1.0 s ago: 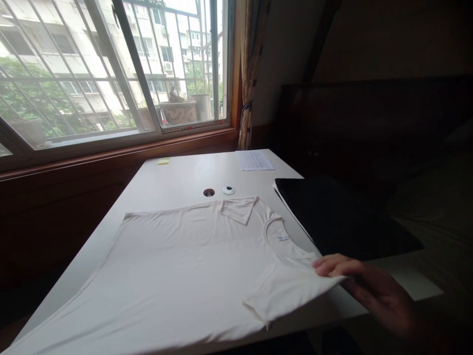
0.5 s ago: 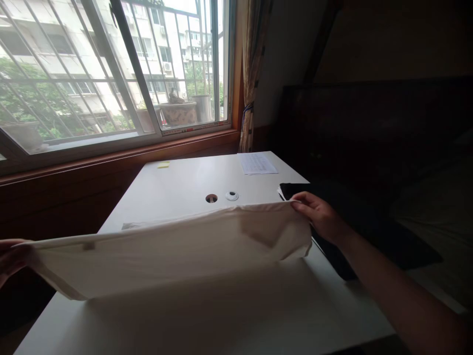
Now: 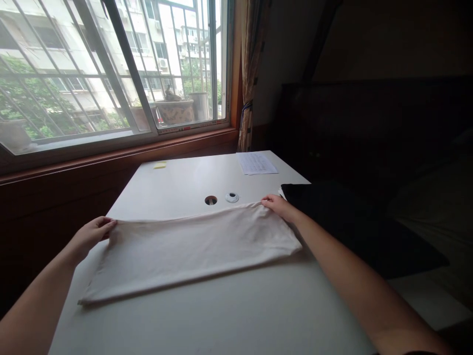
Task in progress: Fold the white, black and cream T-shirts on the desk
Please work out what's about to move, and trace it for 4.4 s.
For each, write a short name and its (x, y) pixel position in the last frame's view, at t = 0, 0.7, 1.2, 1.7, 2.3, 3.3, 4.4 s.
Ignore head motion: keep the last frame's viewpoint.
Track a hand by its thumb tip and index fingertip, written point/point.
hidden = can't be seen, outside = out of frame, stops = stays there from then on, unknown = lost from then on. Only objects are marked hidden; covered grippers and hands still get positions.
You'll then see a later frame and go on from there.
cream T-shirt: (194, 248) (194, 251) (192, 251) (193, 251) (196, 249) (204, 251) (193, 243)
left hand: (123, 221)/(117, 224) (136, 223)/(129, 219) (126, 231)/(123, 230) (124, 230)/(121, 228) unknown
right hand: (261, 203)/(261, 202) (256, 203)/(258, 204) (231, 217)/(231, 217) (236, 217)/(234, 209) (246, 210)/(247, 206) (265, 203)/(264, 206) (309, 265)/(296, 255)

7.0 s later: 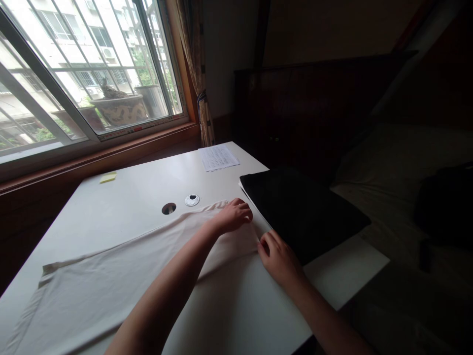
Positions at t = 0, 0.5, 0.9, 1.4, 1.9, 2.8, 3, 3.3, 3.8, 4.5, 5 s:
cream T-shirt: (144, 264) (143, 265) (143, 264) (144, 263) (147, 263) (160, 268) (160, 269) (161, 270) (161, 270) (156, 275) (161, 272)
left hand: (251, 220)/(250, 222) (252, 221)/(255, 213) (248, 222)/(251, 210) (237, 228)/(238, 211) (249, 235)/(252, 218) (161, 232)/(165, 216) (121, 251)/(125, 234) (82, 278)/(88, 259) (77, 269)/(73, 265) (61, 303)/(78, 282) unknown
right hand: (261, 243)/(264, 249) (260, 245)/(255, 243) (254, 250)/(253, 255) (255, 248)/(253, 253) (255, 248)/(254, 253) (255, 248)/(257, 255) stops

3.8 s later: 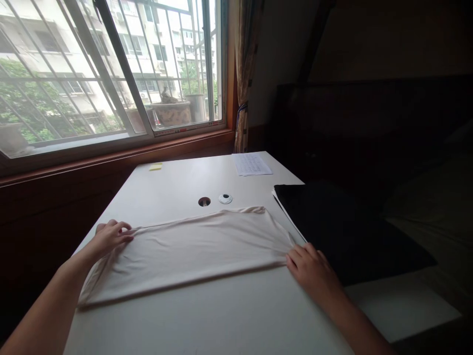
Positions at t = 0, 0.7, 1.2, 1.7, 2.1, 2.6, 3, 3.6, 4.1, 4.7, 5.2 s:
left hand: (132, 234)/(128, 231) (124, 255)/(136, 243) unknown
right hand: (289, 256)/(291, 264) (288, 256)/(291, 264) (288, 256)/(291, 265) (287, 256)/(292, 265) (287, 256)/(292, 265) (287, 256)/(292, 265) (288, 256)/(292, 265) (288, 255)/(292, 265) (257, 262)/(257, 266) (210, 274)/(214, 275) (183, 228)/(181, 222)

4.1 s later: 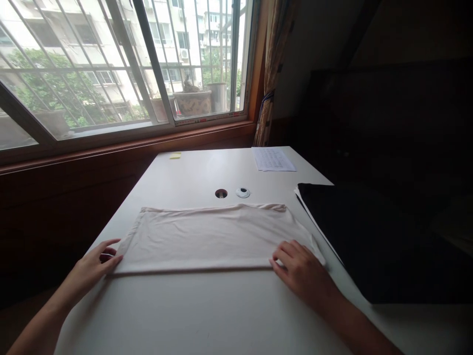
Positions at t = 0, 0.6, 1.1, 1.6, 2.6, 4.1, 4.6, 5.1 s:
left hand: (122, 253)/(120, 243) (120, 260)/(119, 242) (122, 250)/(119, 237) (152, 216)/(156, 207) (130, 212)/(130, 213) unknown
right hand: (276, 260)/(276, 264) (226, 264)/(230, 265) (201, 217)/(200, 211) (198, 209)/(199, 210) (202, 211)/(202, 211) (201, 209)/(200, 203) (202, 210)/(201, 202) (214, 204)/(211, 199)

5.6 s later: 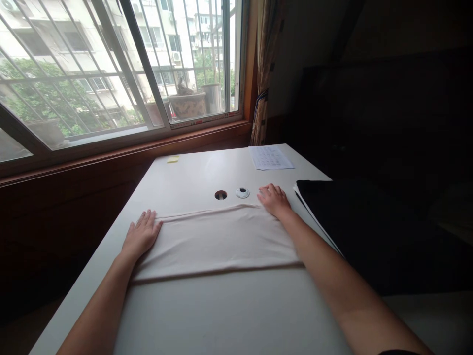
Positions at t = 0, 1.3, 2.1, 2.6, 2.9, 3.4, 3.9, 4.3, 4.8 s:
left hand: (160, 223)/(155, 212) (158, 223)/(152, 212) (226, 243)/(225, 223) (157, 238)/(159, 221) (152, 235)/(153, 220) stops
right hand: (260, 196)/(261, 191) (277, 236)/(274, 218) stops

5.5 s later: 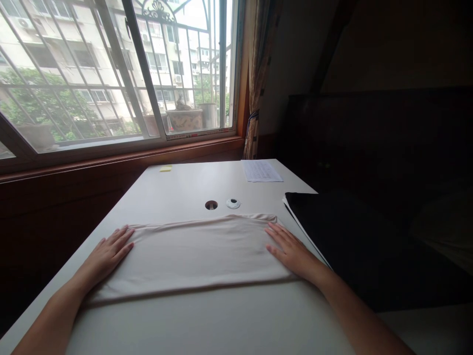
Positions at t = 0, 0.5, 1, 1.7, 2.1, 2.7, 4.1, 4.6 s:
cream T-shirt: (201, 255) (201, 255) (201, 256) (201, 256) (201, 256) (200, 257) (200, 258) (231, 253)
left hand: (129, 245)/(133, 230) (129, 246)/(134, 231) (128, 247)/(134, 232) (129, 248)/(133, 233) (128, 248)/(130, 232) (117, 248)/(111, 236) (107, 231)/(99, 213) (256, 254)/(270, 230)

